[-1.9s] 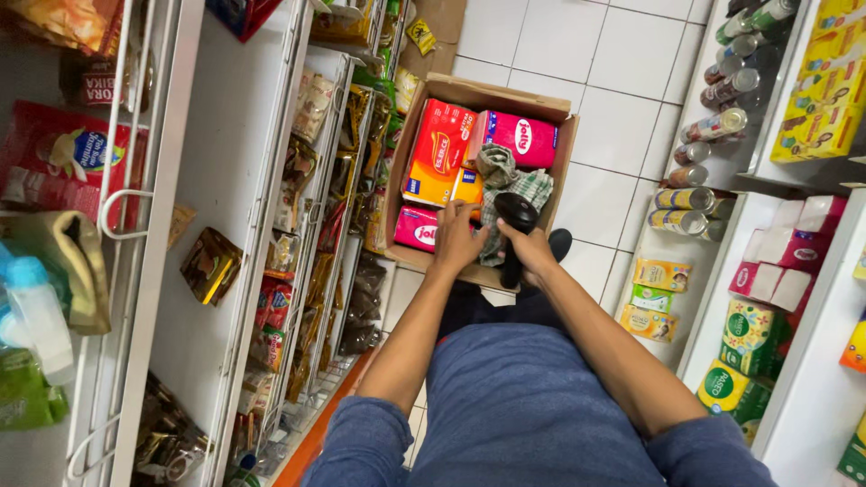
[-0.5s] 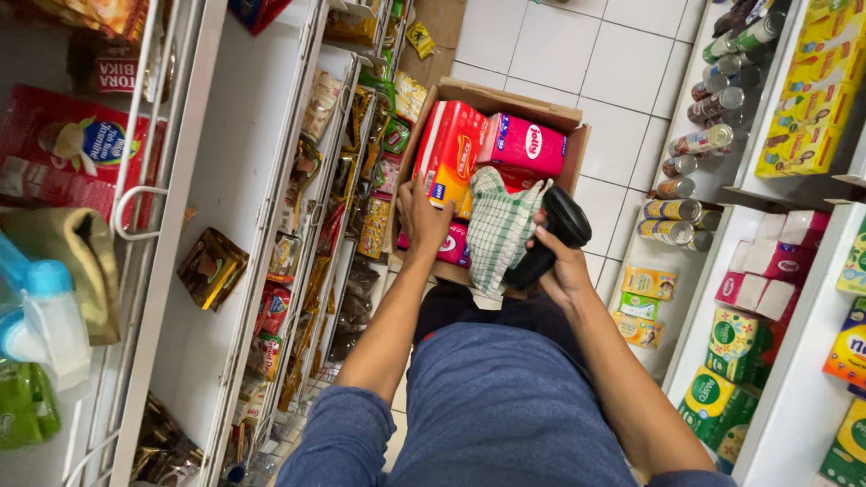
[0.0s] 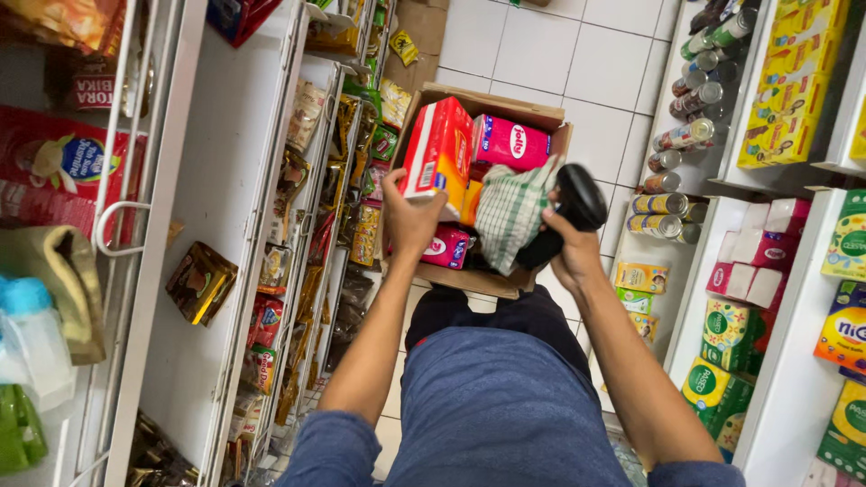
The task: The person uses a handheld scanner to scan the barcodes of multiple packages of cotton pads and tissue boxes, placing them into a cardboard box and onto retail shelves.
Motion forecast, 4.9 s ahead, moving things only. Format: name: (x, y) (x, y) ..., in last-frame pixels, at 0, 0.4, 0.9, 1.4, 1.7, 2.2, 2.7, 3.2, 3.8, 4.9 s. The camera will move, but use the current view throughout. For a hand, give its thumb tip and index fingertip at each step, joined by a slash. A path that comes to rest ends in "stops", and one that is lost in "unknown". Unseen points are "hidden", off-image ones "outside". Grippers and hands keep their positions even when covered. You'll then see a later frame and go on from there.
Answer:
black handheld barcode scanner: (574, 206) (498, 234) (497, 239) (493, 246) (580, 210) (584, 207) (529, 256) (559, 227) (568, 243) (557, 218)
red and orange tissue pack: (440, 158) (488, 186) (517, 201) (508, 202) (505, 196) (493, 192) (466, 203) (468, 195) (474, 203) (453, 194)
green and white checked cloth: (513, 212) (540, 187) (565, 218) (550, 224) (538, 222) (531, 237) (490, 262) (510, 260) (520, 250) (518, 180)
left hand: (444, 194)/(403, 171) (475, 243)/(443, 189) (489, 275)/(460, 204) (483, 246)/(456, 196) (479, 241)/(459, 195) (436, 239)/(458, 217) (440, 235)/(453, 211) (433, 224)/(451, 196) (446, 255)/(464, 209) (457, 251)/(442, 198)
right hand: (545, 215)/(555, 193) (493, 243)/(504, 201) (489, 256)/(516, 200) (483, 268)/(500, 218) (543, 207)/(554, 205) (547, 215)/(562, 192) (498, 268)/(519, 225) (526, 240)/(538, 212) (526, 252)/(532, 233) (526, 227)/(528, 204)

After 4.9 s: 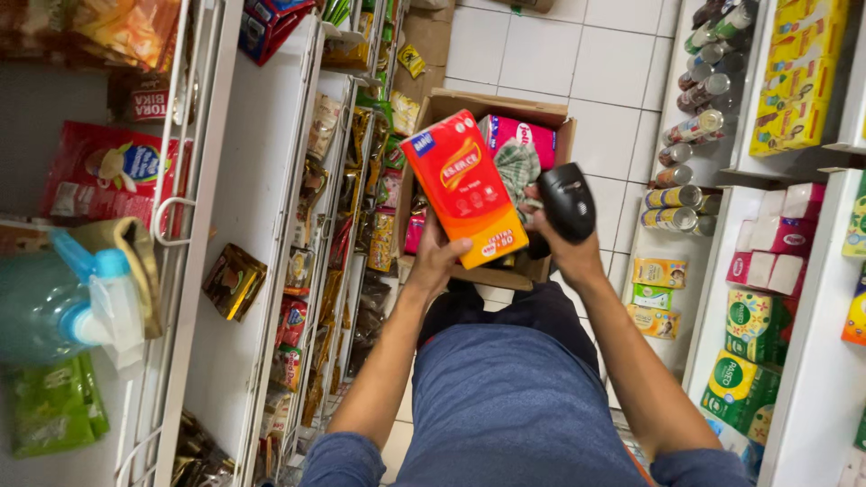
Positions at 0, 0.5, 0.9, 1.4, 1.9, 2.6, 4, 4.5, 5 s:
black handheld barcode scanner: (564, 206) (547, 233) (532, 223) (531, 238) (529, 240) (746, 270) outside outside outside
red and orange tissue pack: (464, 189) (467, 200) (470, 206) (442, 195) (455, 195) (729, 248) outside outside outside
left hand: (470, 241)/(453, 193) (460, 221)/(462, 200) (468, 230)/(436, 183) (454, 210)/(447, 193) (471, 215)/(456, 198) (671, 254)/(725, 234) outside outside outside
right hand: (535, 215)/(536, 194) (517, 245)/(523, 231) (505, 239)/(513, 232) (501, 257)/(506, 256) (501, 258)/(503, 251) (750, 297)/(702, 266) outside outside outside

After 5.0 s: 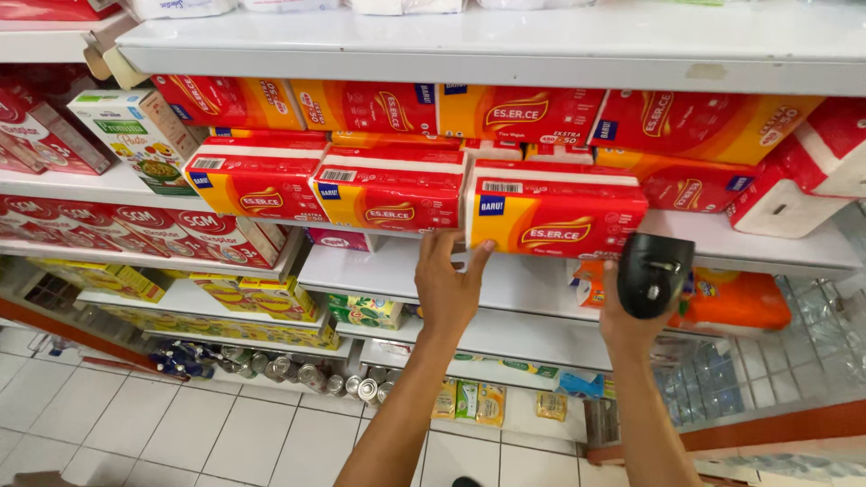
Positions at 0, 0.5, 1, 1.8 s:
black handheld barcode scanner: (652, 276) (620, 273) (498, 341) outside
left hand: (491, 247)/(469, 237) (485, 240)/(460, 241) (408, 341)/(402, 332) outside
right hand: (607, 270)/(642, 260) (584, 273)/(610, 259) (466, 343)/(468, 329) outside

